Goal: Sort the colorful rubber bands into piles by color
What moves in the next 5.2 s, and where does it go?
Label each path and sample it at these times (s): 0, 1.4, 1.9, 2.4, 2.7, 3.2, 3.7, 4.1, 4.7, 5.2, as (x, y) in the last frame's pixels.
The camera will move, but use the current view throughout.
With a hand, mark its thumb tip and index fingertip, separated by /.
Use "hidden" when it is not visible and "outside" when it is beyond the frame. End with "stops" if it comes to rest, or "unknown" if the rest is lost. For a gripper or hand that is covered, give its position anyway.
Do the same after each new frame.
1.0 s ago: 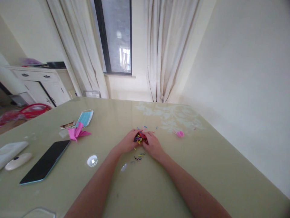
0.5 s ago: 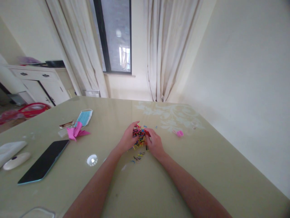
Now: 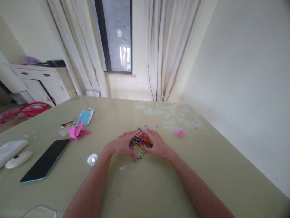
bunch of colorful rubber bands: (140, 142) (142, 136) (142, 141) (142, 137) (143, 136) (141, 141) (143, 135) (143, 138) (145, 137) (142, 139)
left hand: (136, 157)/(140, 132) (141, 139)/(145, 129) (136, 141)/(141, 132) (142, 143)/(144, 129) (141, 137)/(144, 125) (137, 149)/(142, 135) (141, 138)/(144, 127) (140, 132)/(145, 128) (143, 142)/(146, 131) (140, 135)/(142, 128)
right hand: (143, 149)/(141, 131) (143, 137)/(140, 132) (145, 140)/(143, 131) (146, 138)/(141, 132) (146, 134)/(142, 131) (146, 146)/(143, 132) (146, 136)/(142, 130) (147, 134)/(143, 129) (147, 139)/(144, 133) (150, 137)/(144, 128)

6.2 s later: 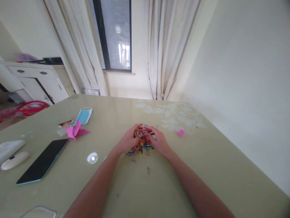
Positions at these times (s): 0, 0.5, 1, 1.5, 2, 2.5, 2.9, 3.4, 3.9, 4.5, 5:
bunch of colorful rubber bands: (142, 139) (143, 139) (142, 139) (142, 141) (144, 143) (147, 138) (138, 142) (139, 141) (138, 135) (131, 142) (129, 138)
left hand: (138, 137)/(143, 125) (142, 146)/(144, 135) (138, 137)/(143, 126) (139, 134)/(142, 130) (144, 134)/(146, 131) (150, 152)/(151, 145) (156, 160)/(156, 158) (167, 169)/(170, 159) (150, 145)/(152, 143) (146, 135)/(148, 134) (146, 148)/(149, 143)
right hand: (147, 133)/(143, 128) (144, 141)/(142, 134) (146, 134)/(142, 129) (148, 134)/(145, 131) (146, 133)/(145, 130) (157, 135)/(152, 128) (155, 136)/(148, 129) (155, 131)/(149, 127) (149, 125)/(144, 127) (158, 132)/(155, 130) (157, 132)/(154, 131)

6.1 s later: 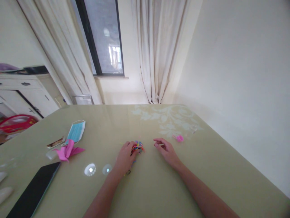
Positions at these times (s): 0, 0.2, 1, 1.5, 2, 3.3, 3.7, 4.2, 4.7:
bunch of colorful rubber bands: (135, 150) (134, 154) (140, 156) (135, 154) (127, 154) stops
orange rubber band: hidden hidden hidden hidden hidden (151, 151) (156, 144) (155, 150) (167, 142)
left hand: (137, 149)/(137, 146) (136, 152)/(135, 141) (138, 147)/(138, 143) (138, 145)/(141, 147) (147, 152)/(147, 154) (139, 144)/(142, 143) (143, 148)/(145, 145) (154, 150)/(156, 151) (139, 150)/(141, 146)
right hand: (156, 144)/(153, 141) (156, 144)/(154, 141) (155, 145)/(152, 143) (155, 146)/(151, 144) (155, 147)/(151, 145) (153, 150)/(152, 151) (158, 143)/(158, 143) (156, 151)/(155, 150) (169, 140)/(167, 141)

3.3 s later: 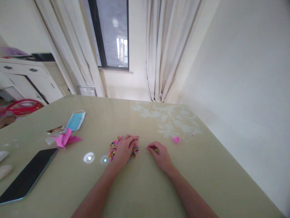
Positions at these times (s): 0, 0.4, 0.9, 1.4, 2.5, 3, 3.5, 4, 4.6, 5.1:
orange rubber band: (147, 148) (152, 142) (150, 148) (163, 142) (160, 140) hidden hidden hidden hidden hidden
yellow rubber band: hidden hidden hidden hidden hidden (141, 139) (148, 145) (162, 142) (164, 140) (157, 141)
left hand: (135, 140)/(139, 140) (138, 144)/(141, 142) (149, 148)/(151, 149) (135, 146)/(137, 142) (138, 142)/(140, 141) (141, 141)/(140, 140) (145, 145)/(145, 145) (134, 145)/(135, 146) (132, 144)/(140, 139) (134, 144)/(137, 143)
right hand: (149, 147)/(148, 149) (154, 142)/(154, 142) (151, 149)/(150, 148) (165, 141)/(163, 141) (163, 139)/(161, 141) (156, 140)/(155, 140) (152, 146)/(151, 148) (165, 143)/(163, 148) (167, 140)/(165, 146) (159, 142)/(158, 143)

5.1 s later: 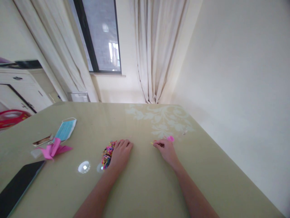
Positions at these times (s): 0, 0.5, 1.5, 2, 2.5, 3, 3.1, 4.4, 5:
yellow rubber band: (152, 143) (155, 145) (156, 148) hidden hidden hidden hidden hidden (155, 147)
blue rubber band: hidden hidden hidden hidden (130, 144) (132, 145) (132, 145) (143, 152) (159, 144)
left hand: (129, 148)/(132, 146) (131, 147)/(132, 148) (130, 147)/(131, 145) (130, 147)/(131, 148) (129, 143)/(131, 143) (130, 145)/(133, 145) (130, 145)/(133, 144) (142, 152)/(142, 147) (133, 149)/(135, 147)
right hand: (154, 143)/(153, 145) (157, 145)/(155, 146) (159, 149)/(156, 150) (157, 147)/(155, 147) (154, 147)/(152, 148) (149, 151)/(147, 151) (148, 151)/(147, 151) (144, 153)/(141, 152) (160, 143)/(160, 144)

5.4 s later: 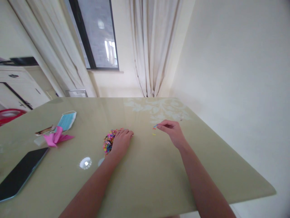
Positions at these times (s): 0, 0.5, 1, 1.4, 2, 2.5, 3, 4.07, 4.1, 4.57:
blue rubber band: (155, 127) (155, 140) (155, 141) (155, 141) (155, 141) (155, 142) (148, 144) stops
red-orange rubber band: hidden hidden hidden hidden hidden hidden (136, 131) (155, 123) (154, 123) (150, 125)
left hand: (131, 136)/(133, 137) (130, 136)/(133, 136) (130, 136)/(133, 136) (130, 137)/(134, 136) (130, 137)/(133, 136) (131, 135)/(133, 135) (135, 129)/(135, 130) (130, 135)/(130, 136) (130, 135)/(130, 135) (131, 134)/(133, 134)
right hand: (157, 127)/(157, 128) (158, 140)/(158, 141) (157, 130)/(156, 130) (152, 125)/(150, 127) (153, 133)/(153, 134) (158, 142)/(157, 141) (151, 144)/(150, 145) (157, 124)/(155, 125) (156, 123)/(155, 125) (152, 124)/(150, 125)

